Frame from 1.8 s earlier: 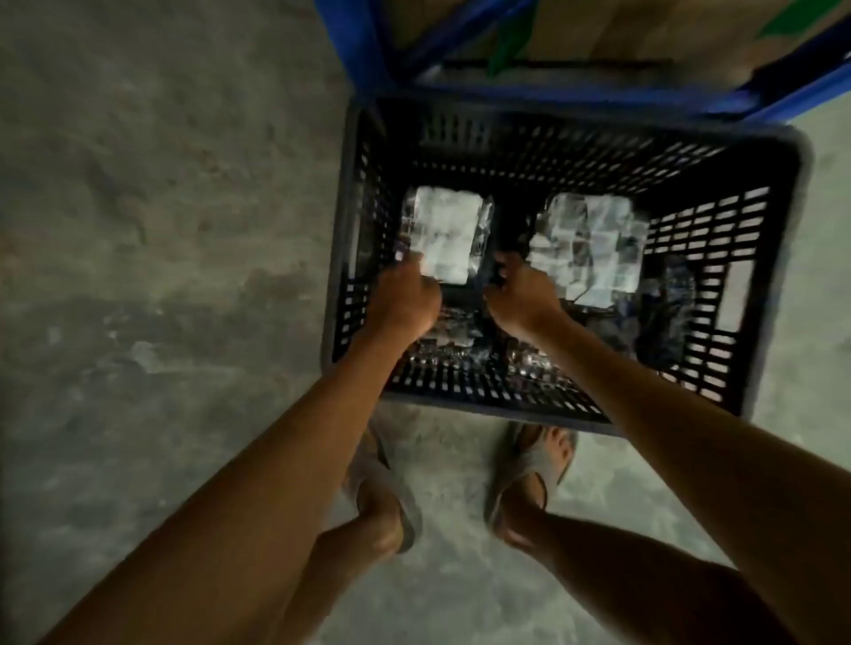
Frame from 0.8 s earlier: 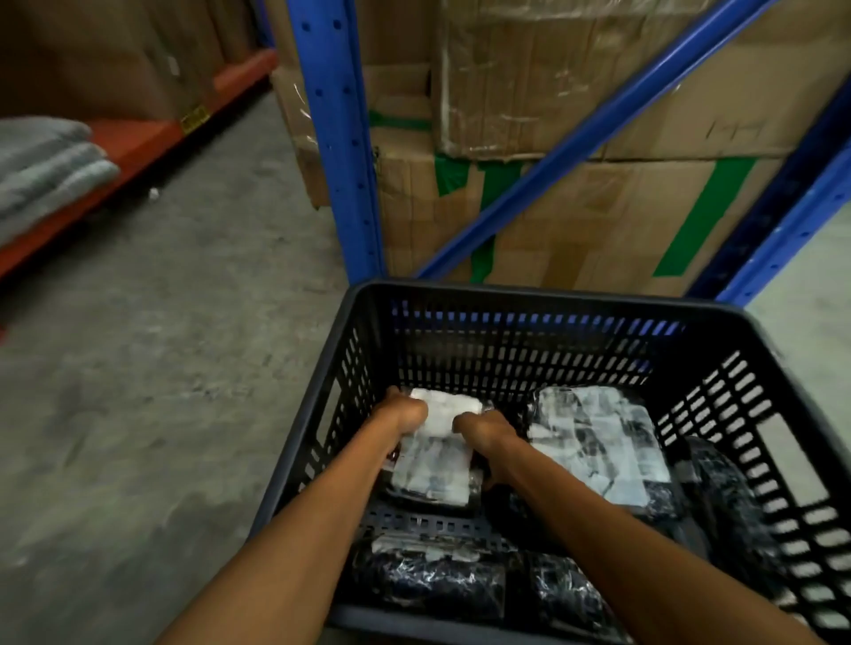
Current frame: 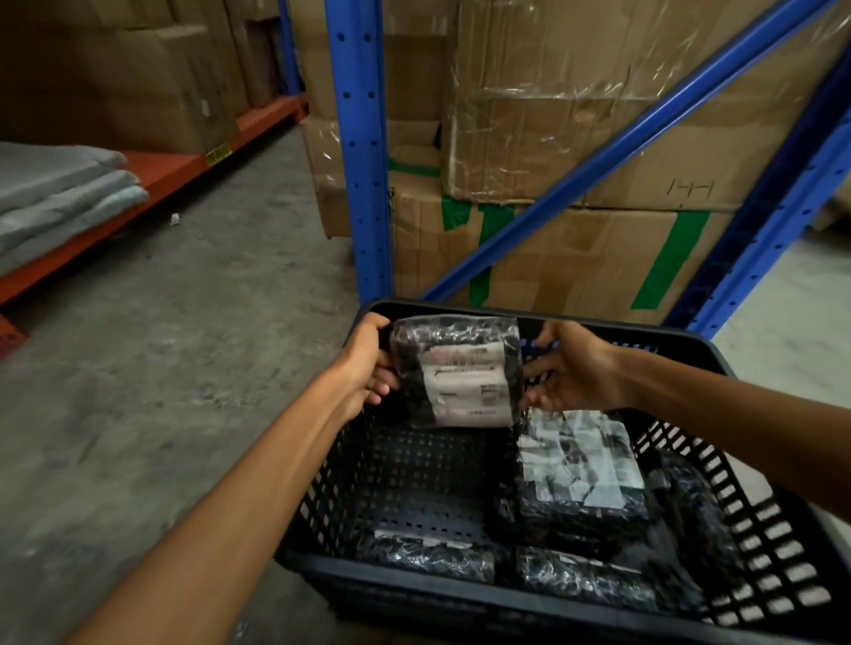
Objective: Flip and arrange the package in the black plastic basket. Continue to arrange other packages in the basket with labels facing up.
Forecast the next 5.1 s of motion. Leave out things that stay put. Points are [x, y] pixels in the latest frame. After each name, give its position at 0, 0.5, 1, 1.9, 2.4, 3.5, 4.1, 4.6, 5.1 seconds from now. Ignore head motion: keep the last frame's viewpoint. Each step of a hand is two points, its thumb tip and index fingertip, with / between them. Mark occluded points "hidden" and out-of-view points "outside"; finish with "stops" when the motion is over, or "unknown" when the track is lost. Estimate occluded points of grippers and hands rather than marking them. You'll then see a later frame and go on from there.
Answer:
small black package with barcode label: [456, 372] [455, 408] [434, 432] [434, 471] [434, 471] hidden hidden hidden hidden
black package with shipping label: [425, 556] [425, 556] [425, 556] [430, 555] [461, 405] [431, 432] [431, 430] [431, 430] hidden
large black package with white label: [578, 468] [578, 468] [578, 468] [578, 468] [578, 468] [578, 468] [568, 457] [559, 386] [465, 425]
left hand: [382, 318]/[405, 372] [428, 373]/[403, 391] [411, 440]/[399, 428] [388, 561]/[390, 536] [424, 336]/[422, 360] [415, 409]/[410, 381] [535, 511]/[546, 424] [526, 333]/[521, 350] [455, 397]/[423, 397]
right hand: [533, 348]/[515, 387] [484, 394]/[489, 418] [452, 457]/[464, 455] [455, 577]/[473, 570] [511, 347]/[483, 380] [465, 422]/[470, 400] [607, 485]/[585, 429] [590, 338]/[582, 342] [480, 416]/[485, 410]

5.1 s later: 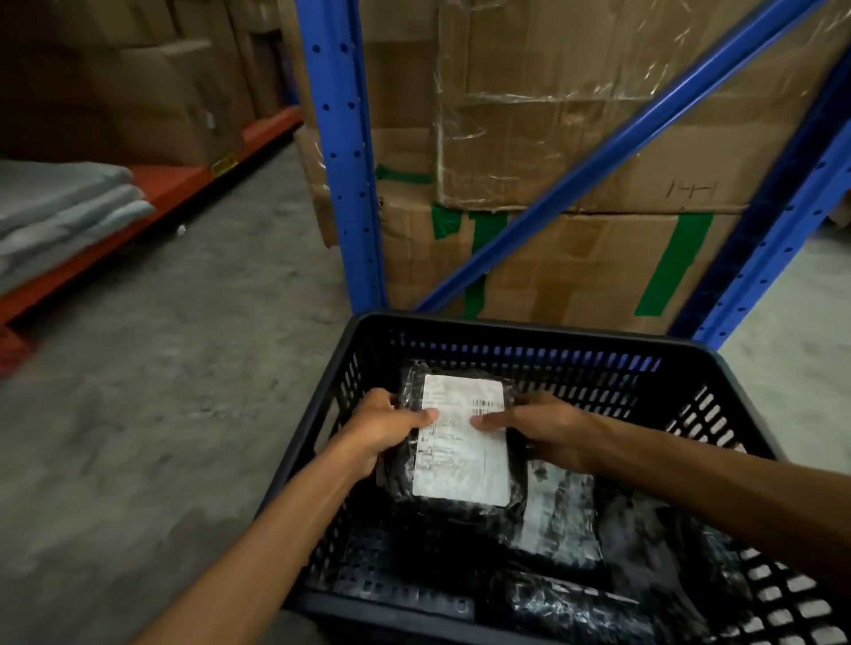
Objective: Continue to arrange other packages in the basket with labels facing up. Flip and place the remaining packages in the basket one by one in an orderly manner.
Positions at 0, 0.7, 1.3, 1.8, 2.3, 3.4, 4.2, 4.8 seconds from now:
large black package with white label: [456, 442] [432, 434] [419, 425] stops
small black package with overlapping labels: [556, 512] [556, 512] [553, 481] [587, 471] [593, 462] [585, 479] stops
black package with smudged label: [574, 608] [574, 608] [574, 608] [574, 608] [574, 608] [574, 608] [586, 592] [564, 502]
left hand: [444, 412]/[414, 411] [423, 386]/[424, 345] [491, 520]/[520, 453] [544, 483]/[532, 458] [554, 425]/[524, 429] [616, 528]/[575, 479] [536, 611]/[524, 591] [543, 406]/[512, 435]
right hand: [470, 433]/[477, 426] [483, 423]/[502, 395] [560, 548]/[560, 473] [615, 489]/[596, 471] [585, 451]/[574, 435] [660, 473]/[629, 445] [616, 612]/[599, 601] [603, 407]/[597, 482]

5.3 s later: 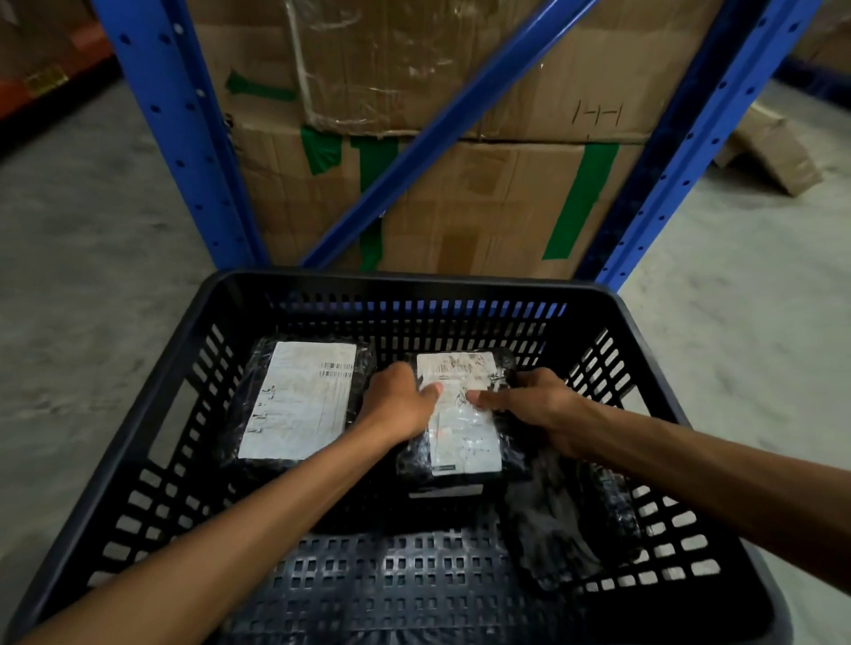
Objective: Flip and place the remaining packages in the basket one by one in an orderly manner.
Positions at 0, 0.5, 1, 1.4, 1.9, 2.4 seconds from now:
black package with smudged label: [456, 416] [445, 416] [461, 464] stops
black package with barcode and QR label: [569, 516] [569, 516] [564, 497] [559, 482] [538, 431] [471, 382]
left hand: [437, 379]/[421, 398] [423, 424]/[402, 362] unknown

